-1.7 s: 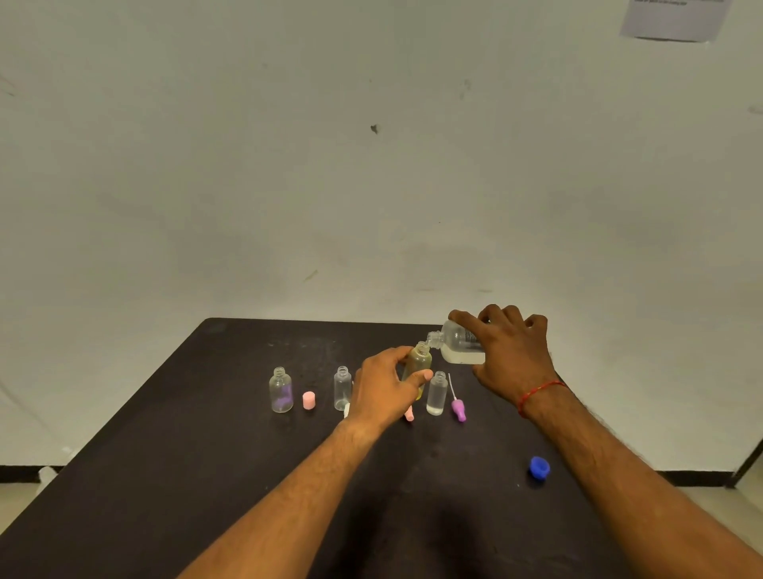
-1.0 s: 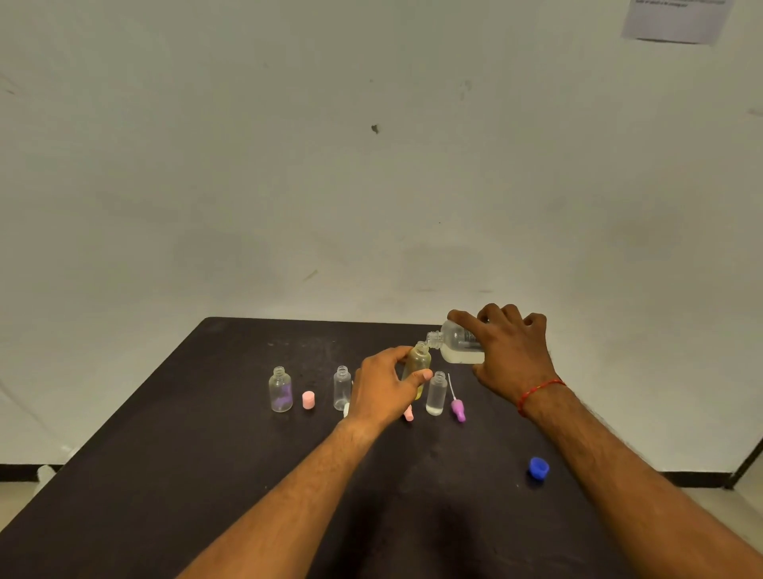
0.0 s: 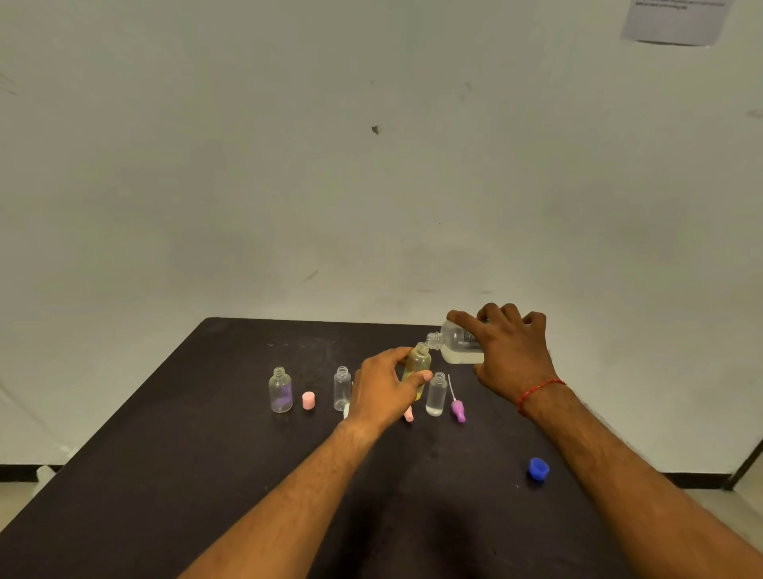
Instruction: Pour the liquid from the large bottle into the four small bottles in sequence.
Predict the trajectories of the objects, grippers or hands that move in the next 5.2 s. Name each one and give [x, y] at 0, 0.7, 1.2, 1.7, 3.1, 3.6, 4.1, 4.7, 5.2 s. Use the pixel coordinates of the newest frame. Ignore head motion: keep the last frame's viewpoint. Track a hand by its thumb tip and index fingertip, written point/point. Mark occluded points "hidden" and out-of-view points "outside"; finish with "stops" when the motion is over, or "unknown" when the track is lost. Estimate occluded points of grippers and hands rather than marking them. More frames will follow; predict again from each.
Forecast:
large clear bottle with blue label: [467, 343] [468, 342] [468, 342] [468, 344] [494, 379] [499, 385] [495, 380] [473, 374] [442, 351]
small yellow bottle: [417, 369] [417, 368] [417, 369] [418, 370] [387, 386] [385, 385] [385, 392] stops
small slim clear bottle: [342, 389] [342, 389] [342, 389] [342, 389] [342, 389] [342, 389] [342, 389] [342, 385] [368, 348]
white spray cap with tube: [346, 411] [346, 411] [346, 411] [346, 411] [346, 411] [346, 411] [346, 411] [346, 411] [361, 415]
left hand: [428, 371]/[418, 352] [428, 370]/[419, 351] [429, 370]/[421, 354] [429, 371]/[421, 353] [395, 387]/[390, 379] [391, 388]/[385, 378] [365, 379]/[361, 383] [352, 387]/[345, 385] [383, 352]/[363, 338]
right hand: [480, 359]/[454, 309] [479, 357]/[455, 307] [481, 357]/[453, 309] [481, 359]/[454, 309] [472, 390]/[495, 349] [476, 395]/[501, 358] [472, 391]/[498, 351] [450, 388]/[473, 344] [424, 371]/[442, 316]

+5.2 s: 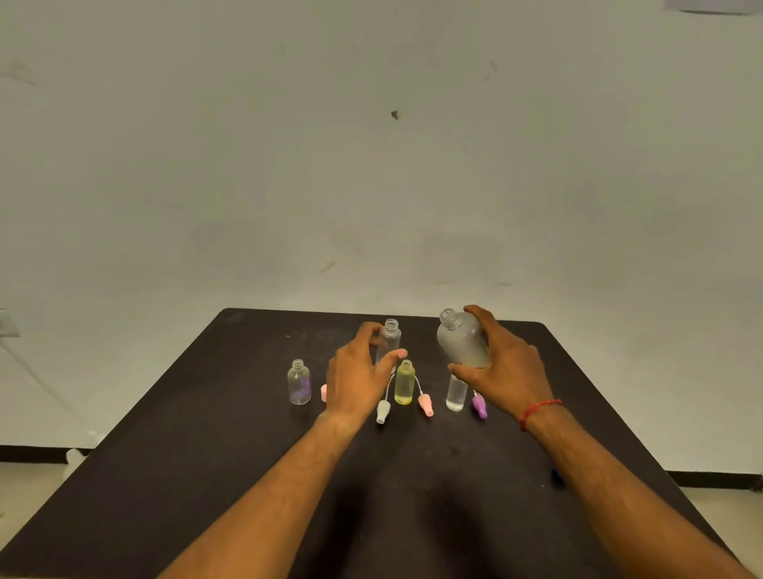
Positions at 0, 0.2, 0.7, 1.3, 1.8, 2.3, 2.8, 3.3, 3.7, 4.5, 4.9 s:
large clear bottle with blue label: [466, 346] [460, 338] [456, 337] [456, 334] stops
small slim clear bottle: [389, 341] [396, 345] [400, 346] [400, 351] stops
white spray cap with tube: [383, 411] [383, 414] [375, 421] [350, 413] [329, 407] [321, 412] stops
left hand: [404, 346]/[383, 332] [412, 350]/[392, 333] [415, 352]/[397, 330] [415, 357]/[399, 335] stops
right hand: [447, 366]/[466, 310] [444, 362]/[461, 309] [447, 354]/[450, 301] [455, 350]/[447, 296] [466, 348]/[448, 292] [464, 347]/[448, 291] [467, 345]/[445, 292] stops

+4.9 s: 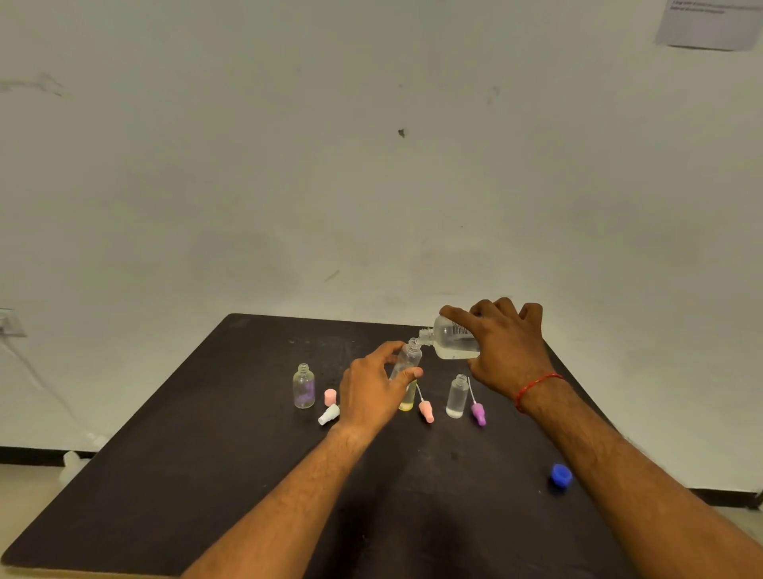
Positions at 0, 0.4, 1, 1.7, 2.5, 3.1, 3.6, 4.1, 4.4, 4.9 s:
large clear bottle with blue label: [460, 337] [461, 337] [460, 338] [460, 348] [479, 377] [476, 375] [455, 374] [422, 368] [407, 353] [402, 347]
small slim clear bottle: [408, 359] [408, 360] [406, 361] [407, 361] [375, 384] [370, 389] stops
small bottle with purple label: [304, 387] [304, 387] [304, 387] [304, 387] [304, 387] [304, 387] [304, 387] [317, 365] [344, 363] [342, 366]
left hand: [421, 366]/[404, 340] [420, 365]/[405, 342] [419, 365]/[403, 342] [420, 368]/[406, 345] [382, 385]/[372, 376] [375, 382]/[358, 361] [319, 390]/[289, 373] [328, 373]/[313, 360] [353, 373]/[348, 346] [358, 372]/[350, 345]
right hand: [474, 351]/[446, 301] [473, 351]/[447, 301] [473, 351]/[445, 301] [455, 368]/[456, 318] [455, 387]/[484, 347] [452, 386]/[482, 346] [428, 385]/[459, 343] [403, 386]/[422, 336] [396, 376]/[401, 321] [399, 364]/[392, 310]

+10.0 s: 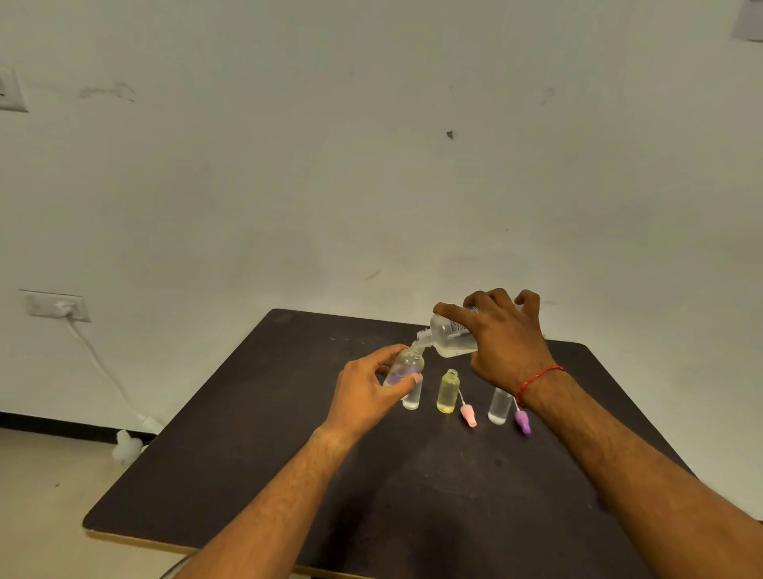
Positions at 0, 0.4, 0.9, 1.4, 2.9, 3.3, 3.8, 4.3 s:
large clear bottle with blue label: [458, 333] [458, 333] [458, 333] [458, 333] [459, 334] [463, 338] [475, 368] [497, 380]
small bottle with purple label: [404, 365] [405, 365] [404, 366] [405, 366] [407, 366] [404, 364] [370, 364] [345, 383]
left hand: [417, 373]/[407, 344] [419, 373]/[407, 344] [418, 374]/[407, 345] [417, 375]/[407, 344] [418, 374]/[409, 345] [416, 372]/[406, 345] [381, 372]/[369, 349] [354, 388]/[345, 371]
right hand: [474, 351]/[439, 302] [473, 352]/[439, 302] [473, 353]/[438, 304] [473, 351]/[438, 303] [476, 351]/[442, 303] [455, 360]/[458, 308] [450, 382]/[479, 336] [472, 391]/[502, 349]

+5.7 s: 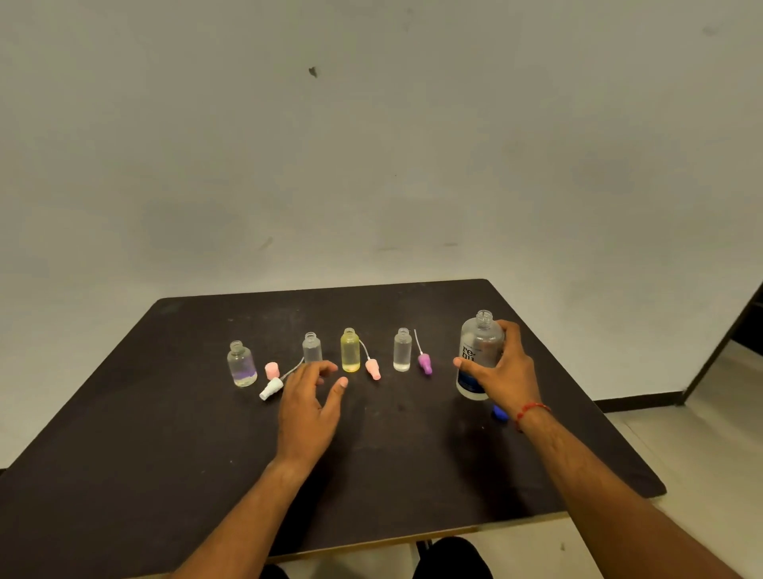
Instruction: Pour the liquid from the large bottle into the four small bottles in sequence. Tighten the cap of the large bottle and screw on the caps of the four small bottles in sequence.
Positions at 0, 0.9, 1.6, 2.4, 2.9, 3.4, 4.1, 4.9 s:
large clear bottle with blue label: [479, 356] [493, 359] [493, 358] [493, 358] [493, 358] [491, 362] [500, 368] [494, 364]
blue bottle cap: [500, 413] [500, 413] [500, 413] [512, 407] [533, 357] [518, 323] [520, 320] [506, 316]
left hand: [344, 381]/[339, 371] [374, 399]/[369, 388] [372, 398]/[367, 387] [472, 379]/[449, 353] [508, 375]/[489, 338] [506, 377]/[488, 334] [518, 384]/[496, 340] [517, 378]/[492, 337]
right hand: [452, 364]/[488, 330] [466, 366]/[505, 332] [480, 374]/[515, 348] [501, 416]/[507, 400] [522, 366]/[533, 348] [516, 336]/[506, 312] [488, 321]/[526, 334] [491, 320]/[509, 315]

